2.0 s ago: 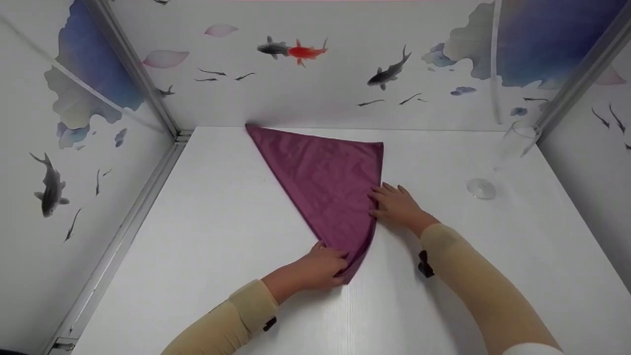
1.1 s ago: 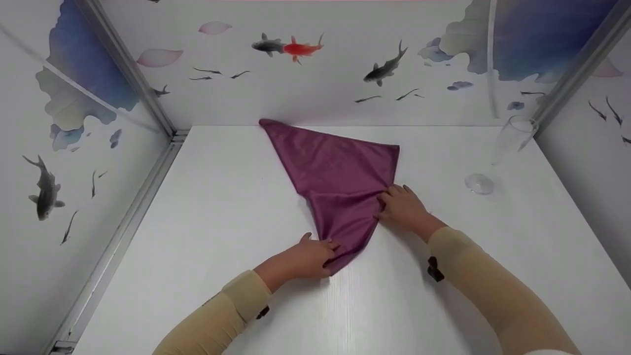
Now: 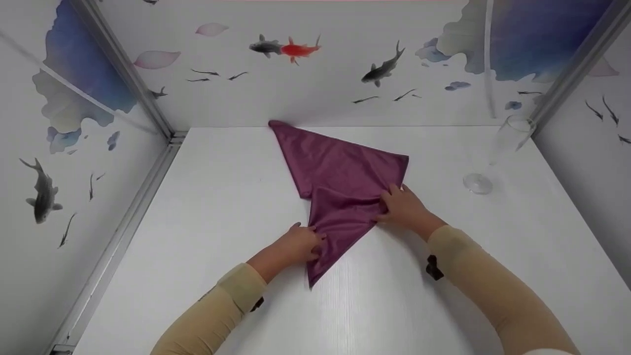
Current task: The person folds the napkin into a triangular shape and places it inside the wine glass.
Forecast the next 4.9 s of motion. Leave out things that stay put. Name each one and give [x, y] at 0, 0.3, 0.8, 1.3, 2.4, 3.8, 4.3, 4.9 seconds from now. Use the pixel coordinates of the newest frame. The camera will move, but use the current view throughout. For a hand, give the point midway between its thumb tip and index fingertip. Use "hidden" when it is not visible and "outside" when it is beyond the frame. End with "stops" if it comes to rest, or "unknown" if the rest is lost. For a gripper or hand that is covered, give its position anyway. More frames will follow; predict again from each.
left hand: [324, 252] [319, 254] [320, 259] [331, 251] [321, 234] [300, 216] [295, 211] [295, 203]
right hand: [382, 209] [390, 191] [397, 181] [400, 173] [416, 187] [422, 217] [414, 231] [389, 232]

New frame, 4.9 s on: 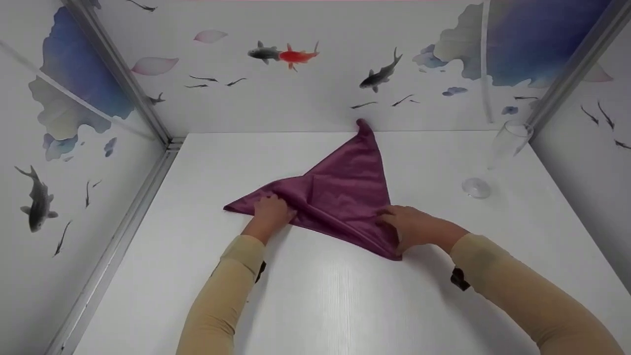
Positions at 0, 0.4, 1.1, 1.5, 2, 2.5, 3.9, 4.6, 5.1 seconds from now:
left hand: [294, 209] [290, 205] [286, 196] [283, 196] [283, 196] [286, 198] [291, 197] [299, 206] [303, 213]
right hand: [389, 238] [379, 240] [372, 240] [368, 240] [365, 240] [362, 239] [356, 238] [351, 252] [346, 263]

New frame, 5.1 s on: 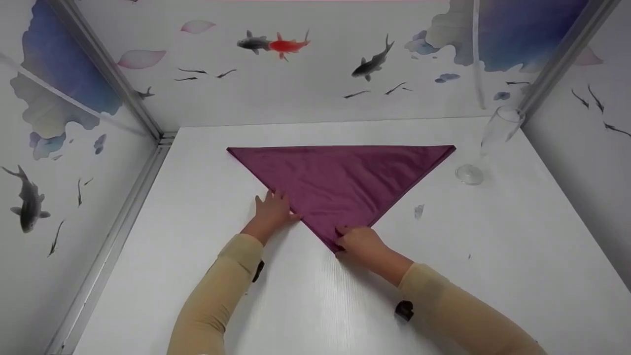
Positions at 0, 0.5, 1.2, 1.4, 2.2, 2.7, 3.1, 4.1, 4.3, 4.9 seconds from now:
left hand: [299, 205] [320, 224] [332, 241] [332, 241] [331, 246] [333, 247] [337, 243] [339, 242] stops
right hand: [343, 253] [347, 253] [345, 254] [344, 253] [337, 258] [339, 252] [344, 247] [347, 243] [348, 240] [345, 232]

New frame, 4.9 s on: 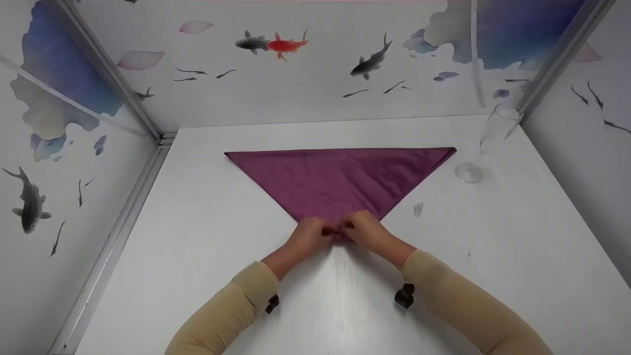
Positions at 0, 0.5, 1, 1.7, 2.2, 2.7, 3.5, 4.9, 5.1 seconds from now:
purple cloth napkin: [337, 185] [337, 187] [337, 190] [336, 191] [337, 192] [338, 192] [338, 194] stops
right hand: [344, 231] [348, 241] [350, 240] [351, 239] [352, 247] unknown

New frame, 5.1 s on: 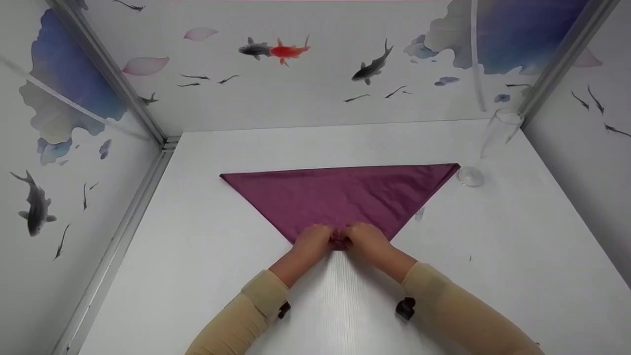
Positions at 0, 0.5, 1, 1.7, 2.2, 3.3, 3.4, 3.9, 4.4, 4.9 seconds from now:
left hand: [339, 242] [339, 244] [333, 244] [333, 239] [330, 242] [328, 242] [327, 242] [325, 244] [323, 238] [320, 243]

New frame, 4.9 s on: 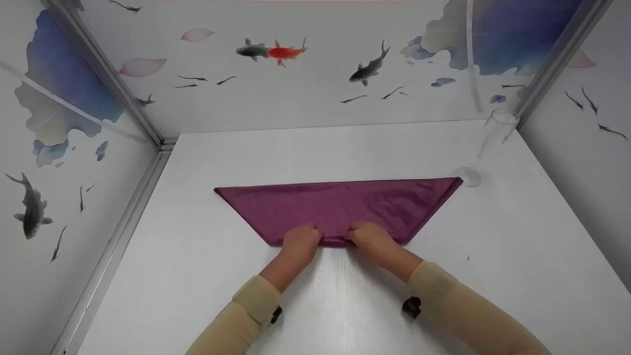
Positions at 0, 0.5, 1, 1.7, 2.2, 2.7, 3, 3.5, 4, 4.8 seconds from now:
purple cloth napkin: [337, 211] [338, 215] [339, 214] [338, 215] [339, 214] [339, 213] [340, 215] [339, 218] [339, 217] [342, 223]

